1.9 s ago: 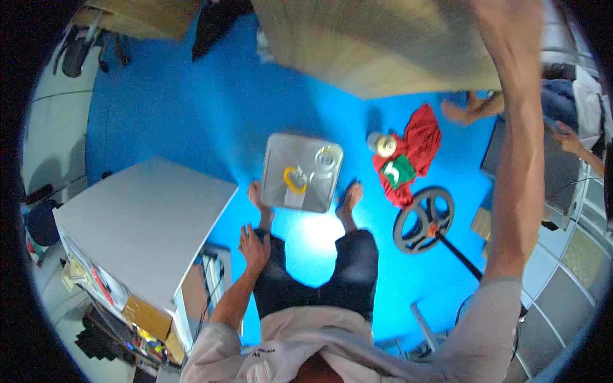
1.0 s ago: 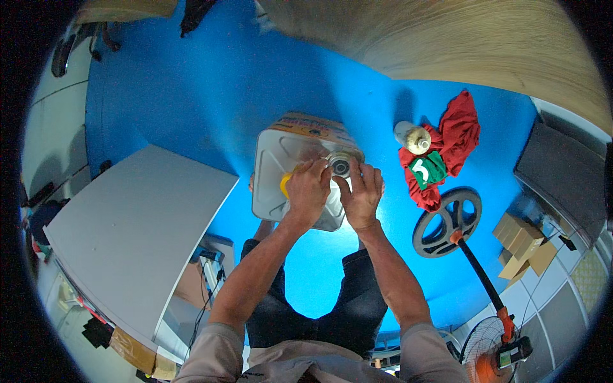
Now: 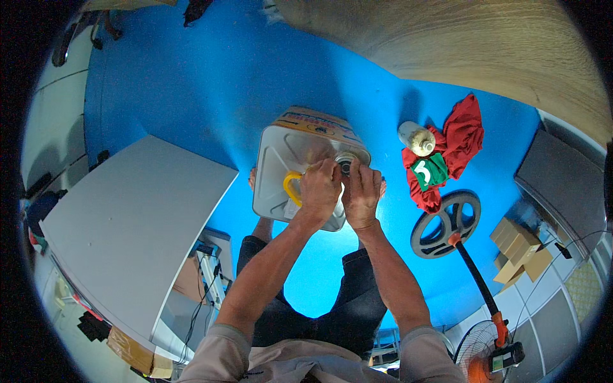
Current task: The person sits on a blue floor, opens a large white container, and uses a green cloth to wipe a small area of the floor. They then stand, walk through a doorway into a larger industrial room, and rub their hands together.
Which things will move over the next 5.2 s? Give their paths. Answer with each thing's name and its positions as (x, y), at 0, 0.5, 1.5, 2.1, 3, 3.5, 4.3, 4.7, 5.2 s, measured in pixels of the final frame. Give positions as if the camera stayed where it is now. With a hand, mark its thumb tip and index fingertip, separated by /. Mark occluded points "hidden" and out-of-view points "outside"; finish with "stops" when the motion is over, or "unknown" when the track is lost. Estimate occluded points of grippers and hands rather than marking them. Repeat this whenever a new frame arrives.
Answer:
right hand: (347, 179)/(354, 161) (349, 181)/(354, 162) (348, 181)/(354, 162) (346, 181)/(355, 162) (342, 179)/(357, 159) (341, 179)/(358, 166) (340, 174)/(334, 182) stops

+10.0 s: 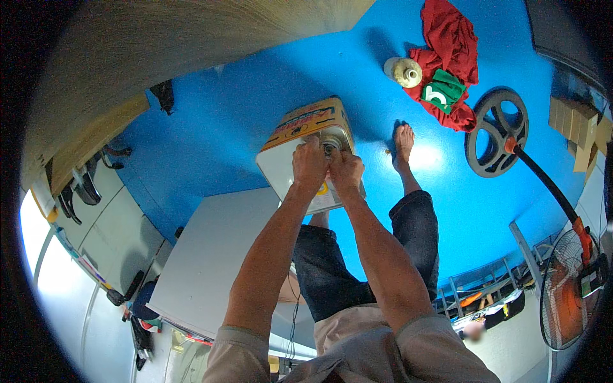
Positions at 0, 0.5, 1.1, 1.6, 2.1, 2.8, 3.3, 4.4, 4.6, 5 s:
round white cap with red logo: hidden hidden hidden hidden hidden hidden (100, 51) (338, 139) stops
left hand: (321, 146)/(317, 149) (322, 145)/(319, 147) (321, 148)/(318, 148) (311, 170)/(303, 168) (282, 229)/(257, 224) (289, 247)/(262, 250) (291, 253)/(267, 255) (312, 248)/(290, 247) stops
right hand: (333, 150)/(335, 159) (334, 148)/(337, 159) (333, 148)/(339, 157) (347, 196)/(349, 195) (422, 168)/(427, 123) unknown

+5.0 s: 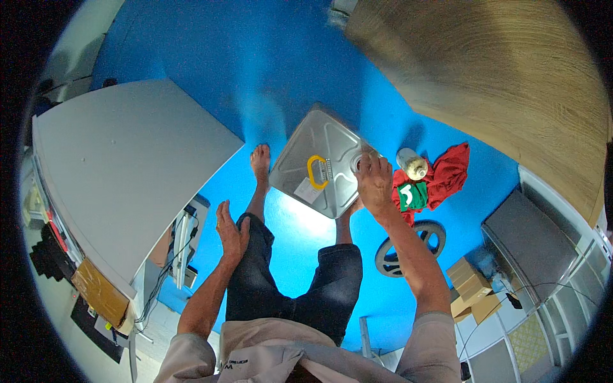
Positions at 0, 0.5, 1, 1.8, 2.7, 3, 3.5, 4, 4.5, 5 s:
green cloth with white print: (413, 195) (413, 195) (413, 195) (413, 195) (413, 195) (413, 195) (413, 195) (411, 195) (422, 243) (384, 249)
left hand: (245, 219)/(226, 201) (247, 217)/(229, 200) (247, 216)/(228, 199) (248, 217)/(230, 199) (246, 209)/(229, 192) (245, 204)/(230, 185) (243, 214)/(233, 196) (256, 225)/(249, 207) (392, 230)/(386, 216) (373, 224)/(380, 237)
right hand: (359, 174)/(365, 157) (357, 175)/(371, 156) (357, 176)/(369, 161) (369, 172)/(362, 155) (359, 178)/(364, 166) (353, 172)/(359, 164) (372, 207)/(385, 203) (407, 201)/(417, 198) (406, 261)/(410, 250) (379, 257)/(384, 249)

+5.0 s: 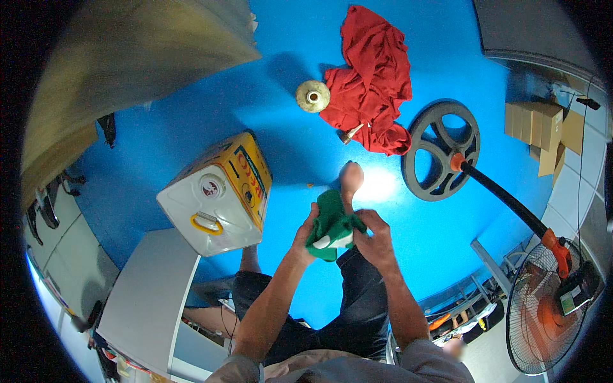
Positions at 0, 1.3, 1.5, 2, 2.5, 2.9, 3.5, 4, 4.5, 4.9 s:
green cloth with white print: (333, 228) (277, 214) (195, 182) (219, 159) (250, 212) (258, 194) (231, 208) (237, 208) (247, 217) (218, 211)
left hand: (311, 205)/(335, 208) (253, 249)/(251, 239) (217, 260)/(212, 260) (211, 248)/(220, 244) stops
right hand: (350, 232)/(351, 218) (284, 227)/(279, 203) (217, 188)/(196, 184) (235, 175)/(212, 166) (262, 224)/(251, 208) (253, 185)/(253, 174) (246, 227)/(237, 207) (248, 222)/(239, 209) (248, 214)/(252, 180) (240, 217)/(221, 212)

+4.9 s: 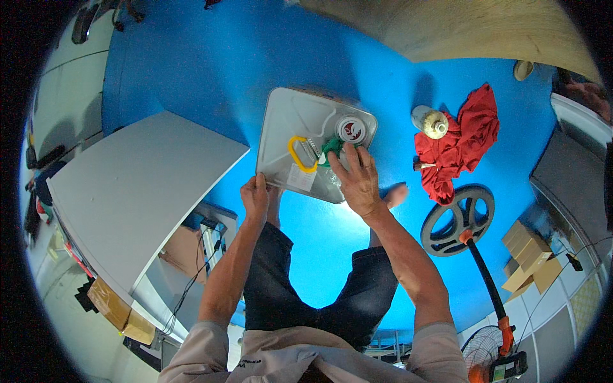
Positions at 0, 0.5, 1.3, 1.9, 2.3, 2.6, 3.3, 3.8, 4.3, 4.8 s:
green cloth with white print: (335, 152) (340, 167) (371, 123) (350, 187) (351, 134) stops
right hand: (344, 171)/(335, 155) (334, 189)/(331, 175) (376, 142)/(374, 121) (355, 198)/(356, 179) (367, 156)/(352, 133) (362, 153)/(351, 129) (356, 148)/(347, 129) (364, 147)/(352, 129) (362, 147)/(353, 132) (360, 150)/(348, 134)

